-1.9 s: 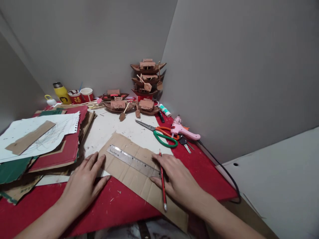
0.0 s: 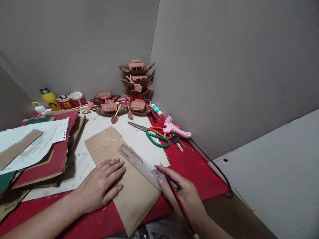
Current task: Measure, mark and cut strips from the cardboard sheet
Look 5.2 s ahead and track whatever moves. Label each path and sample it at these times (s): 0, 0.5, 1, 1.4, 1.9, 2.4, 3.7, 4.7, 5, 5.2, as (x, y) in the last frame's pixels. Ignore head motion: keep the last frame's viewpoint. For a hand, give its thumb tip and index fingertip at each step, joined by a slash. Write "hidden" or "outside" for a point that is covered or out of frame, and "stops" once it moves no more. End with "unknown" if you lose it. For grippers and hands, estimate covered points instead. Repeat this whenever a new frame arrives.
brown cardboard sheet: (125, 178) (120, 176) (120, 172) (119, 170) (118, 169) (118, 166) stops
clear plastic ruler: (142, 168) (142, 176) (142, 177) (137, 185) (135, 185) (135, 187) (132, 182) (121, 175) stops
red pencil: (179, 202) (174, 205) (166, 197) (165, 196) (158, 193) (164, 197) (152, 220) (151, 184) (152, 181) (152, 182)
left hand: (119, 187)/(128, 170) (129, 194)/(135, 168) (132, 196)/(137, 169) (126, 186)/(134, 164) (125, 191)/(131, 166) (126, 191)/(132, 168) (116, 177)/(122, 167) (122, 222)/(124, 197) (120, 218)/(127, 199) (119, 215)/(127, 198)
right hand: (159, 177)/(154, 168) (161, 193)/(155, 184) (154, 182)/(148, 169) (151, 181)/(144, 169) (149, 188)/(143, 167) (152, 181)/(144, 167) (144, 217)/(141, 183) (148, 169)/(130, 165) (152, 171)/(134, 164) (154, 172)/(136, 165)

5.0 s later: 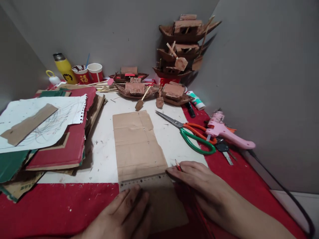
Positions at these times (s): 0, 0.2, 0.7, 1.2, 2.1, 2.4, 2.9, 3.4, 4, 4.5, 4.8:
red pencil: (194, 201) (194, 201) (192, 202) (191, 202) (256, 187) (199, 157) (190, 161) (192, 164) (189, 163) (226, 195) (218, 224)
left hand: (144, 234)/(153, 210) (143, 230)/(152, 209) (142, 228)/(152, 208) (142, 226)/(150, 207) (145, 225)/(148, 204) (147, 231)/(148, 205) (148, 233)/(148, 204) (147, 232)/(149, 203) (147, 233)/(149, 204) (147, 230)/(149, 205) (148, 232)/(150, 205)
right hand: (190, 184)/(168, 171) (191, 185)/(169, 172) (189, 184)/(167, 174) (187, 185)/(166, 175) (198, 177)/(180, 163) (169, 164)/(167, 168) (163, 169)/(163, 173) (162, 171)/(161, 175) (163, 171)/(162, 176) (176, 187)/(173, 190) (174, 205)/(169, 202)

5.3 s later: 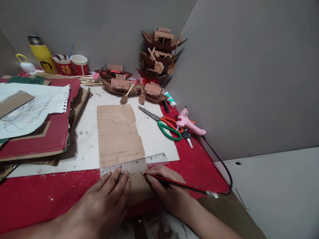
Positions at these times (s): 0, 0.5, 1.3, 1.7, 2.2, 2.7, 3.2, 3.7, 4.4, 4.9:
brown cardboard sheet: (123, 151) (123, 151) (123, 151) (121, 154) (132, 154) (127, 155) (139, 151) (130, 161) (127, 166) (122, 159)
clear plastic ruler: (134, 166) (134, 166) (136, 167) (144, 161) (166, 143) (161, 155) (167, 143) (157, 146) (166, 145) (161, 153)
red pencil: (179, 185) (179, 183) (172, 181) (187, 190) (212, 197) (207, 201) (206, 180) (197, 175) (227, 171) (212, 163)
left hand: (130, 202)/(131, 182) (129, 202)/(132, 182) (122, 195)/(129, 172) (107, 151)/(103, 131) (129, 197)/(134, 177) (113, 123)/(103, 106) (111, 139)/(102, 122) (84, 175)/(82, 154) (159, 191)/(159, 177) unknown
right hand: (150, 178)/(146, 175) (150, 179)/(147, 179) (156, 168)/(150, 158) (169, 176)/(165, 165) (189, 175)/(191, 161) (188, 187)/(177, 168) (189, 166)/(186, 153) (181, 161)/(176, 150) (198, 157)/(194, 147) (188, 154)/(183, 147)

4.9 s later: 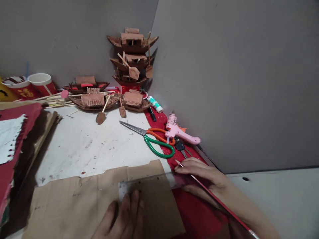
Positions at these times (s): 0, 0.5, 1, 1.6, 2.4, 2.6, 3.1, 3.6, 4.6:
clear plastic ruler: (151, 185) (150, 182) (150, 180) (152, 181) (151, 179) (151, 178) (150, 178) (149, 179) (150, 183)
red pencil: (215, 198) (209, 193) (200, 192) (202, 194) (198, 191) (197, 190) (197, 191) (196, 191) (199, 197)
right hand: (183, 183)/(175, 174) (185, 182)/(177, 170) (183, 177)/(173, 167) (189, 178)/(179, 171) (191, 174)/(175, 166) (191, 173)/(175, 166) (190, 172)/(174, 165) (189, 172)/(173, 165) (191, 179)/(177, 171)

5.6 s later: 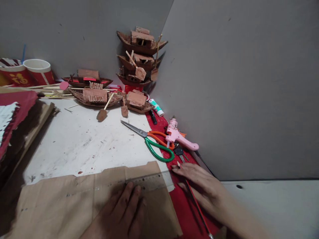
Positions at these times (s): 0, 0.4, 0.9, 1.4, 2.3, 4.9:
clear plastic ruler: (149, 183) (148, 181) (149, 182) (146, 182) (140, 183) (126, 179)
red pencil: (194, 199) (195, 201) (194, 201) (212, 181) (153, 167) (176, 225)
left hand: (138, 216)/(143, 202) (140, 218)/(145, 201) (137, 217)/(145, 200) (136, 220)/(144, 200) outside/(145, 200) unknown
right hand: (188, 179)/(173, 171) (186, 179)/(172, 172) (186, 181)/(172, 171) (168, 176)/(157, 175) (131, 175)/(129, 182) (150, 202)/(152, 201)

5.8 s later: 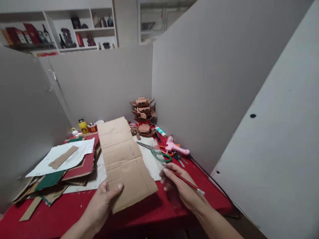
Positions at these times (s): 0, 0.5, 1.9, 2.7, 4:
brown cardboard sheet: (124, 161) (120, 137) (112, 148) (108, 143) (92, 138)
clear plastic ruler: (162, 166) hidden (146, 175) stops
red pencil: (184, 179) hidden (133, 177) stops
left hand: (124, 183)/(122, 170) (120, 154)/(121, 146) (112, 149)/(112, 148) (102, 146)/(103, 141) (84, 143)/(85, 141)

